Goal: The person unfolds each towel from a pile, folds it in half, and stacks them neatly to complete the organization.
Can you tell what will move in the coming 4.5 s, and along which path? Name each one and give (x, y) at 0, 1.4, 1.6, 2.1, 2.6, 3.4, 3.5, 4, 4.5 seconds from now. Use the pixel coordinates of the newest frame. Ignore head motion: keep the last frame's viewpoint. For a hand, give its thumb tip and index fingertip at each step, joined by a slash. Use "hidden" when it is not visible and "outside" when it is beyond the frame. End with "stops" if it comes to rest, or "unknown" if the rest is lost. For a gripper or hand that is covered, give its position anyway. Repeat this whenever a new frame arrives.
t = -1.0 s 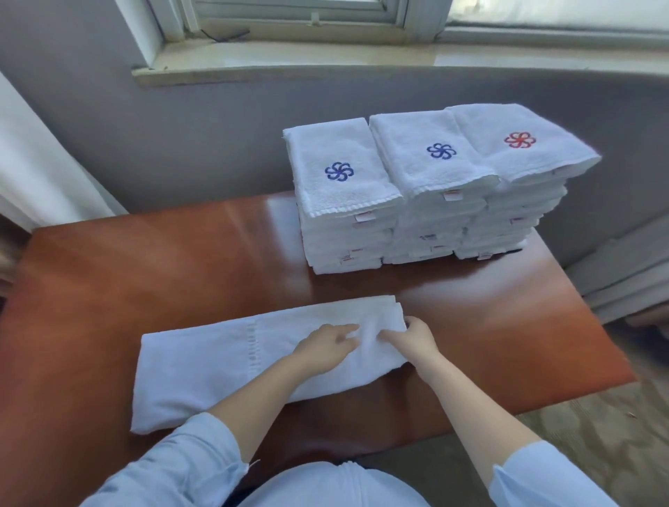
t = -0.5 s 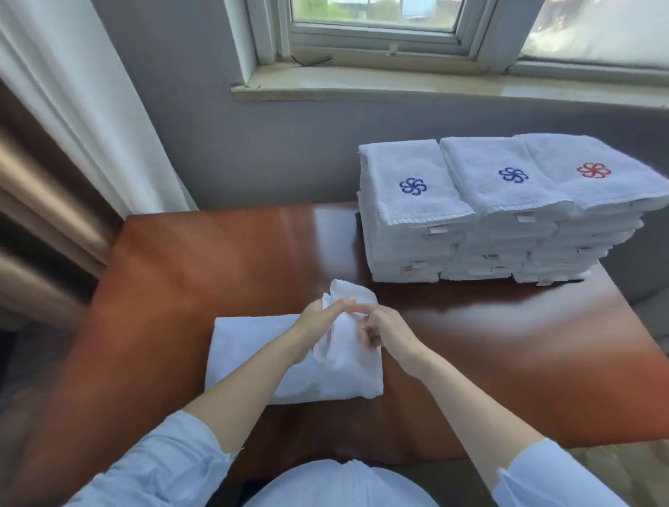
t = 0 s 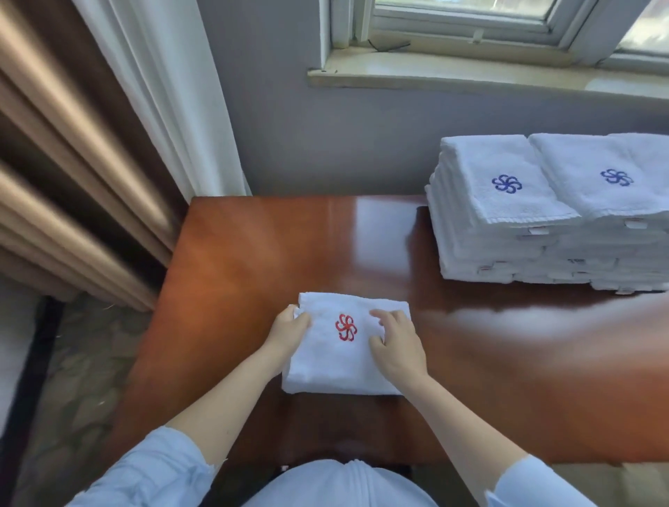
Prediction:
white towel with red flower emblem: (347, 345) (335, 343) (331, 346) (348, 358) (350, 368) (500, 197) (532, 174) (557, 139) (512, 166)
left hand: (305, 322)/(308, 323) (301, 380)/(321, 305) (287, 393)/(318, 312) (318, 348)/(320, 329) (313, 357)/(329, 331) (438, 211)/(464, 145) (471, 194)/(496, 123) (508, 155)/(514, 102) (481, 183)/(480, 144)
right hand: (379, 335)/(372, 311) (328, 379)/(347, 314) (353, 378)/(347, 313) (386, 363)/(411, 341) (376, 387)/(394, 346) (550, 226)/(549, 150) (586, 202)/(582, 125) (608, 148)/(590, 92) (549, 169)/(539, 146)

